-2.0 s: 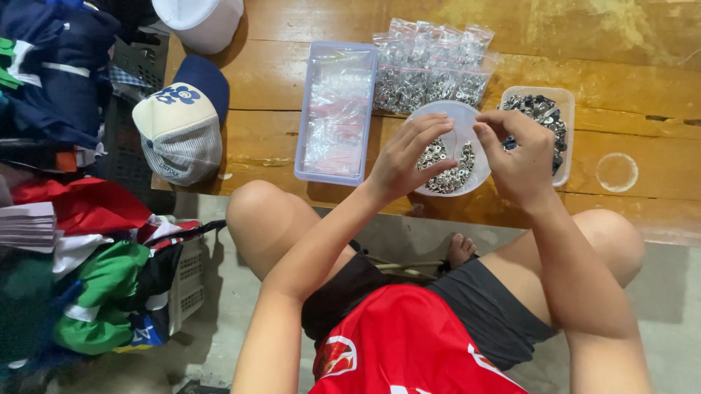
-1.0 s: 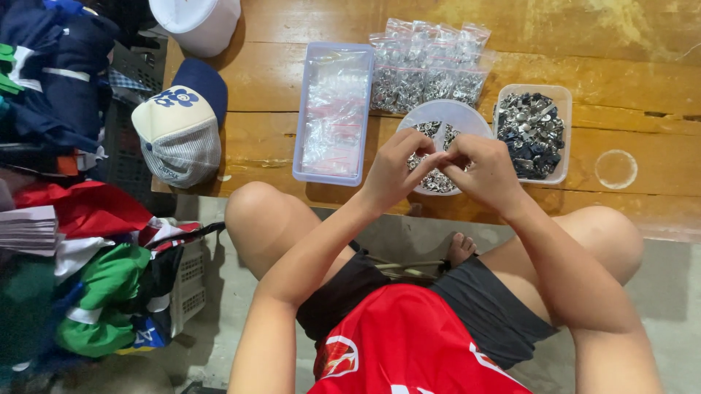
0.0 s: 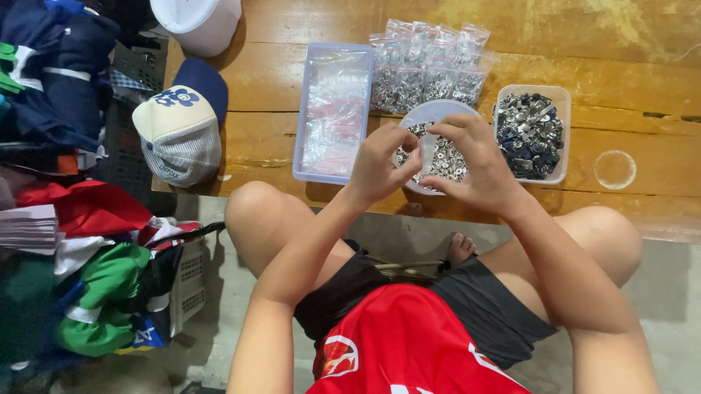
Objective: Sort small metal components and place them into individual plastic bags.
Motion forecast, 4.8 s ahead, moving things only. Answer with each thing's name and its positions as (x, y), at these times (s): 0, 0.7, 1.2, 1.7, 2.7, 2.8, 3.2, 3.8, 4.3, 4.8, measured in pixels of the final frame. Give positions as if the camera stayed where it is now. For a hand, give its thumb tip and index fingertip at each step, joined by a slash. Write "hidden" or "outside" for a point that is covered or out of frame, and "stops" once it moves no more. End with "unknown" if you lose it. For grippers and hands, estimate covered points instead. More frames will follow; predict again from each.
small clear zip bag: (427, 153) (437, 158) (447, 154) (432, 162) (436, 135) (438, 134) (438, 130) (436, 124) (439, 124) (461, 150)
left hand: (421, 149)/(417, 151) (431, 158)/(429, 135) (432, 153)/(430, 140) (446, 175)/(441, 125) (430, 148)/(421, 118) (431, 151)/(424, 121) (420, 140)/(406, 108) (405, 128)/(408, 117) (407, 128)/(408, 122) (386, 124)/(420, 129)
right hand: (421, 175)/(429, 127) (423, 162)/(423, 128) (430, 152)/(434, 139) (436, 160)/(437, 157) (454, 147)/(468, 123) (453, 145)/(464, 125) (466, 136)/(479, 113) (462, 134)/(456, 130) (461, 133)/(452, 133) (474, 147)/(462, 150)

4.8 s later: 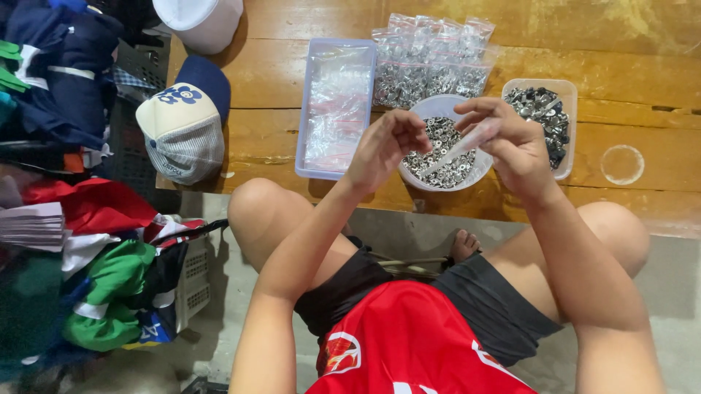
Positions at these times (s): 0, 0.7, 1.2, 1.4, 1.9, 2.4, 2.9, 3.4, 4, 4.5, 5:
small clear zip bag: (464, 144) (437, 161) (388, 113) (390, 113) (396, 113) (408, 117) (418, 128) (427, 128) (431, 143) (430, 144) (400, 125)
pinch of silver snap rings: hidden hidden hidden hidden hidden hidden hidden (459, 106) hidden hidden (404, 146)
left hand: (388, 119)/(422, 124) (439, 177)/(451, 141) (362, 102)/(368, 78) (365, 104)/(371, 79) (370, 105)/(374, 80) (379, 114)/(382, 83) (419, 135)/(412, 100) (438, 144)/(431, 109) (447, 154)/(442, 118) (446, 154)/(442, 119) (379, 107)/(405, 87)
right hand: (477, 142)/(465, 145) (455, 158)/(444, 143) (419, 145)/(416, 117) (419, 163)/(425, 149) (419, 153)/(417, 145) (427, 176)/(422, 163) (427, 144)/(424, 135) (465, 110)/(459, 100) (443, 127)/(431, 128) (436, 136)/(431, 133) (435, 143)/(427, 148)

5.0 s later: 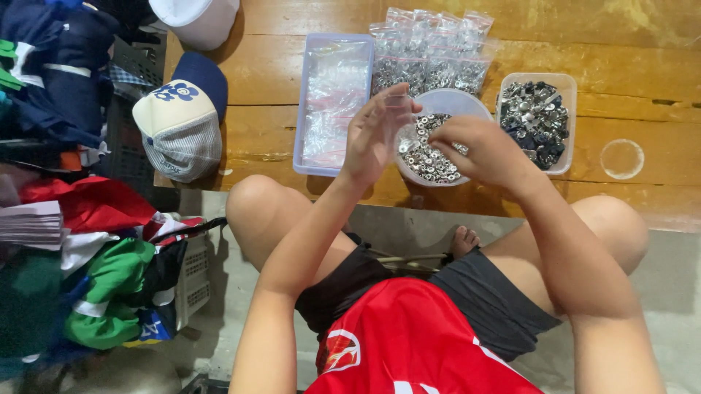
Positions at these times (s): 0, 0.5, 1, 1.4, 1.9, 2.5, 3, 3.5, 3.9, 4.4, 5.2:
small clear zip bag: (401, 124) (381, 121) (376, 126) (383, 125) (387, 121) (429, 119) (440, 140) (440, 140) (439, 141) (440, 140) (382, 125)
pinch of silver snap rings: (404, 146) (383, 144) (380, 146) (384, 143) (386, 144) hidden hidden hidden hidden hidden hidden
pinch of silver snap rings: hidden hidden hidden hidden hidden (455, 130) (480, 110) hidden hidden hidden hidden
left hand: (379, 106)/(405, 85) (353, 97)/(390, 81) (350, 100)/(388, 83) (363, 101)/(397, 82) (368, 106)/(403, 83) (443, 137)/(439, 91) (454, 158)/(452, 125) (454, 153)/(450, 119) (453, 152)/(450, 122) (456, 151)/(448, 127) (352, 95)/(392, 75)
right hand: (436, 142)/(428, 147) (423, 134)/(413, 132) (429, 167)/(426, 173) (429, 141)/(423, 131) (424, 162)/(414, 156) (458, 133)/(444, 121) (474, 116)/(467, 103) (467, 130)/(446, 126) (467, 130)/(440, 131) (457, 130)/(428, 119) (431, 137)/(420, 127)

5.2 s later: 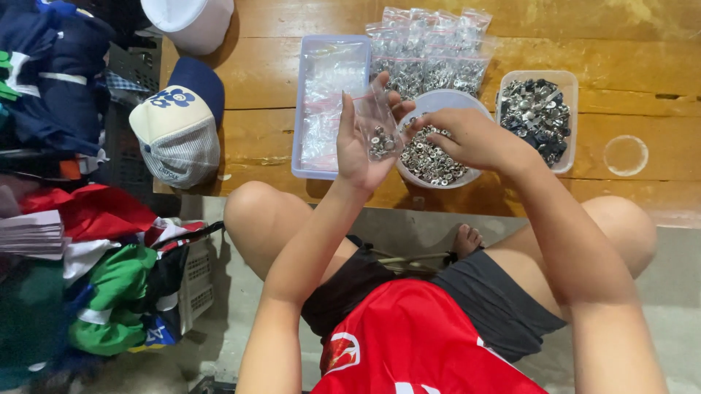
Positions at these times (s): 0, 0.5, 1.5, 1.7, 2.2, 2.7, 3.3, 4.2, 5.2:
small clear zip bag: (377, 125) (382, 126) (392, 124) (389, 126) (405, 117) (425, 120) (437, 129) (435, 127) (436, 123)
pinch of silver snap rings: hidden hidden hidden hidden (417, 146) (465, 111) (457, 115) hidden hidden
left hand: (346, 96)/(385, 75) (363, 100)/(401, 79) (377, 108)/(406, 82) (367, 108)/(405, 78) (396, 122)/(410, 89) (439, 137)/(430, 88) (449, 140)/(448, 106) (446, 139)/(447, 104) (419, 130)/(434, 86)
right hand: (427, 135)/(416, 126) (424, 170)/(416, 136) (414, 139)/(416, 139) (412, 136)/(406, 134) (423, 144)/(406, 141) (475, 118)/(455, 96) (480, 118)/(449, 107) (462, 111)/(440, 102) (418, 158)/(426, 151)

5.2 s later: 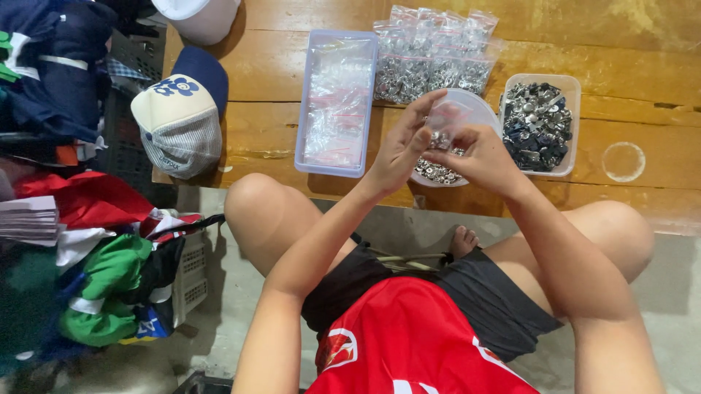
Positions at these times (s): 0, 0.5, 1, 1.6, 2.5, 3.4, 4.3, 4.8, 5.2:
small clear zip bag: (444, 125) (445, 114) (431, 116) (431, 90) (419, 94) (415, 100) (444, 134) stops
pinch of silver snap rings: hidden hidden hidden hidden hidden (429, 125) (475, 117) (463, 128) hidden
left hand: (428, 131)/(444, 88) (439, 131)/(439, 120) (438, 129)/(435, 118) (439, 106)/(441, 88) (408, 84)/(441, 65) (404, 92)/(434, 68) (465, 146)/(456, 117) stops
right hand: (423, 159)/(431, 153) (432, 141)/(443, 145) (422, 153)/(426, 132) (417, 165)/(428, 138) (426, 138)/(418, 139) (430, 119)/(422, 122) (488, 119)/(467, 109) (478, 121)/(450, 119) (474, 124)/(439, 125)

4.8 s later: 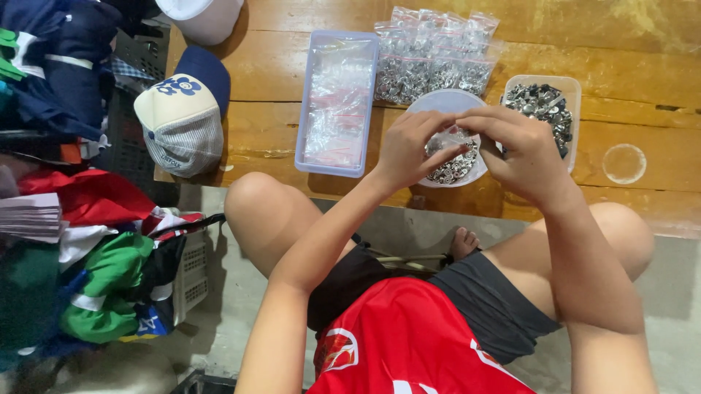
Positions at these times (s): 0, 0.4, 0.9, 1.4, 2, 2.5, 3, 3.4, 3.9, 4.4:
small clear zip bag: (447, 142) (446, 144) (427, 128) (390, 105) (402, 103) (407, 106) (408, 107) (413, 106) (437, 110) (444, 116)
left hand: (466, 149)/(462, 117) (465, 149)/(459, 120) (431, 126)/(436, 105) (353, 80)/(401, 61) (420, 101)/(417, 63) (391, 96)/(421, 62) (394, 97)/(427, 71) (399, 104)/(427, 72) (433, 123)/(442, 83) (452, 130)/(454, 89)
right hand: (483, 126)/(455, 124) (479, 129)/(444, 131) (466, 127)/(445, 122) (422, 137)/(419, 131) (429, 154)/(426, 155) (431, 136)/(421, 139) (426, 146)/(418, 146) (425, 146)/(419, 137) (431, 119)/(436, 120) (424, 129)/(452, 125)

